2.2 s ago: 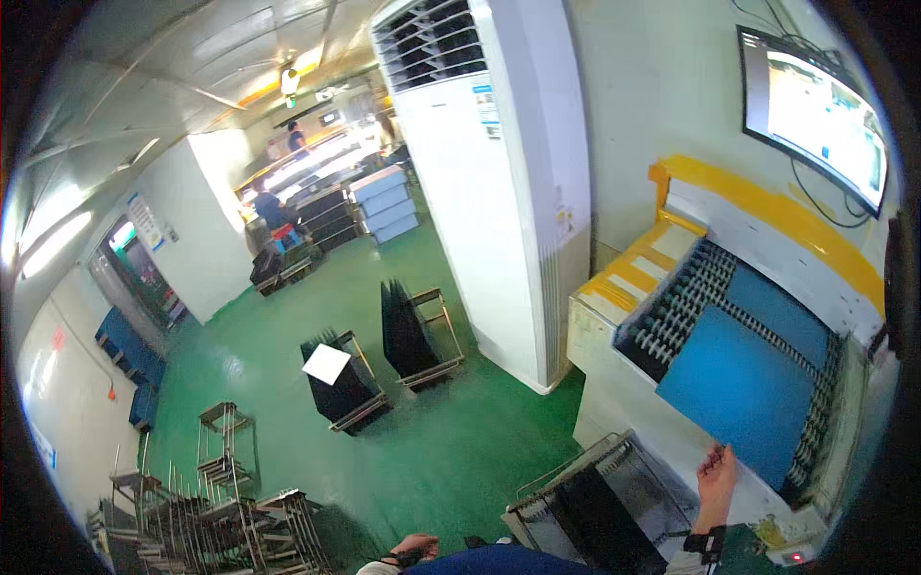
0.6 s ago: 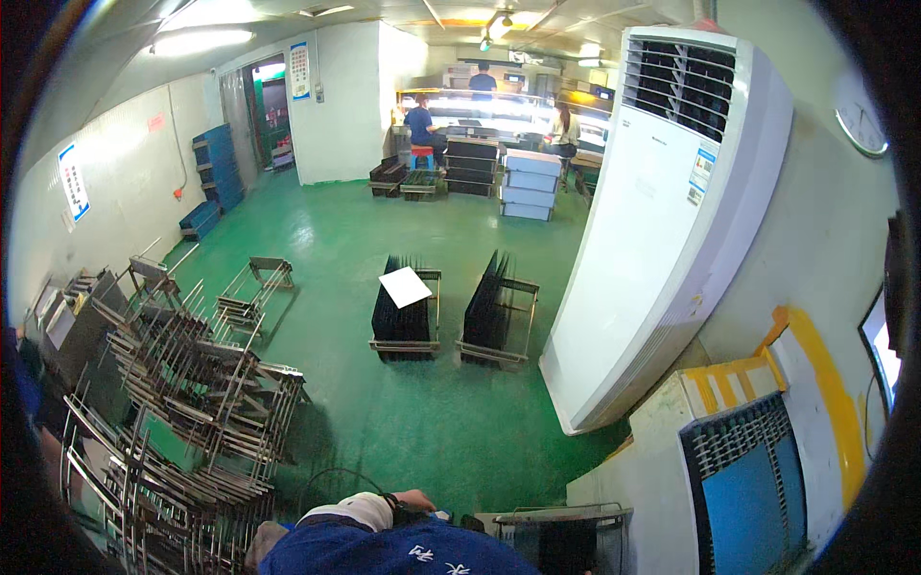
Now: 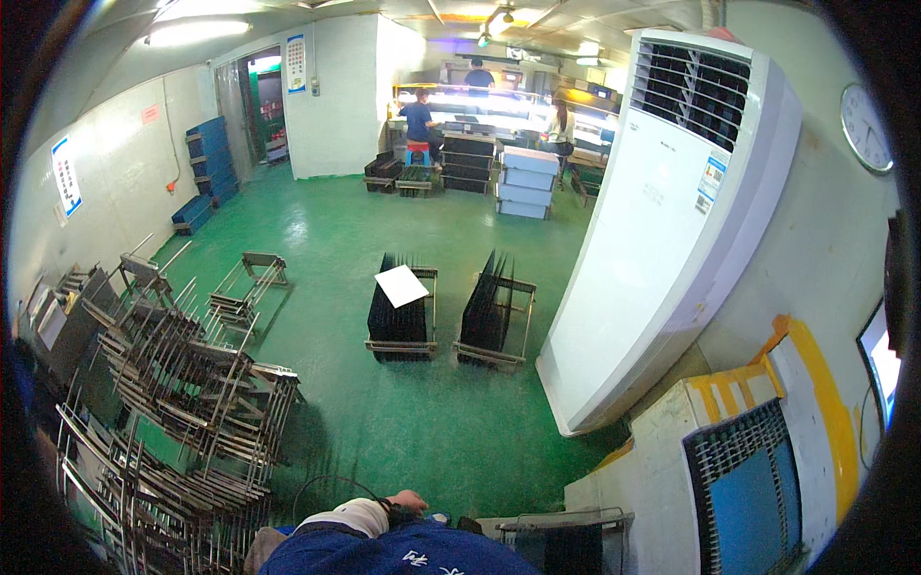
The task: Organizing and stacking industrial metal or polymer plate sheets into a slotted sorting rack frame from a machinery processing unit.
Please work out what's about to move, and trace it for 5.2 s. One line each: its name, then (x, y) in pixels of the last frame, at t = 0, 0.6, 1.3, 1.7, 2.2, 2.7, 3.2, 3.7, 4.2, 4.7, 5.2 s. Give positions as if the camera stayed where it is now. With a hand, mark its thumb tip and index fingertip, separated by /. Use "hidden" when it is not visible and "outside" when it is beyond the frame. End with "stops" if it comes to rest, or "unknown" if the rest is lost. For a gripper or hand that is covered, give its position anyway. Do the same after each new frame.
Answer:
left hand: (427, 510)/(422, 511) (420, 505)/(414, 508) (419, 504)/(414, 506) (387, 504)/(383, 501) (391, 509)/(388, 506) (421, 497)/(418, 493) (447, 504)/(441, 511) (443, 493)/(438, 497) stops

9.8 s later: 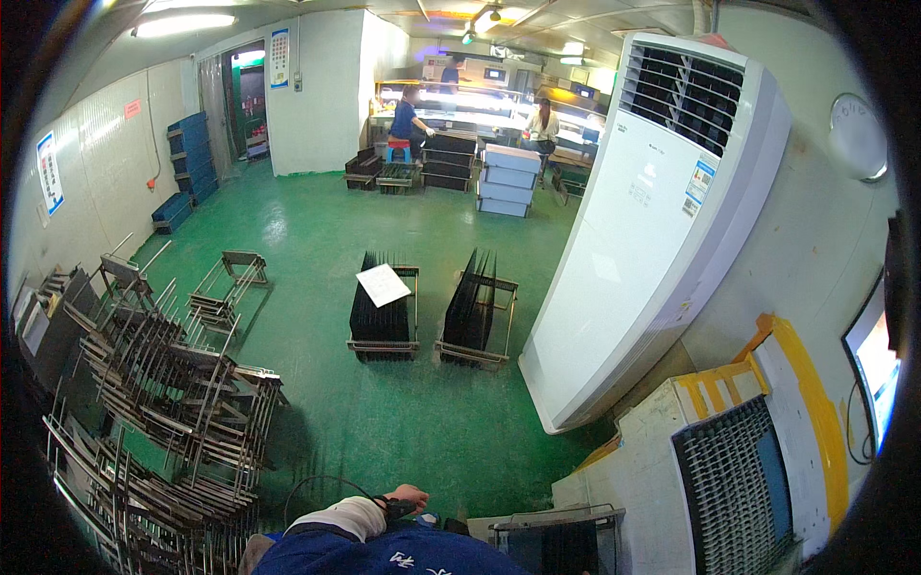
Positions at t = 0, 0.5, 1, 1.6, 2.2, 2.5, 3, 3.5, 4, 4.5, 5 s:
blue plate sheet: hidden hidden hidden hidden (738, 548) (748, 518) (750, 505) (755, 494) stops
left hand: (428, 497)/(425, 501) (428, 497)/(425, 502) (425, 496)/(421, 502) (421, 492)/(419, 495) (402, 477)/(400, 480) (410, 476)/(408, 478) (384, 495)/(381, 496) (410, 485)/(408, 488) (394, 494)/(392, 496) (391, 483)/(392, 487) (389, 478)/(389, 482)

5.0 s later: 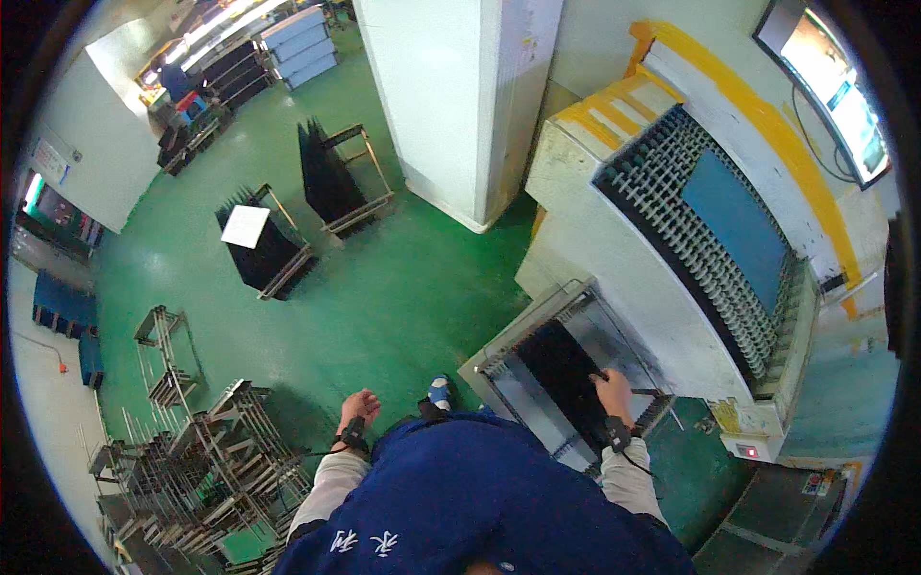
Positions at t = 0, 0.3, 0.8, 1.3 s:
blue plate sheet: (578, 371) (583, 374) (605, 370) (716, 309)
right hand: (594, 377)/(603, 377) (594, 385)/(603, 382) (656, 388)/(668, 388) (731, 381)/(730, 376)

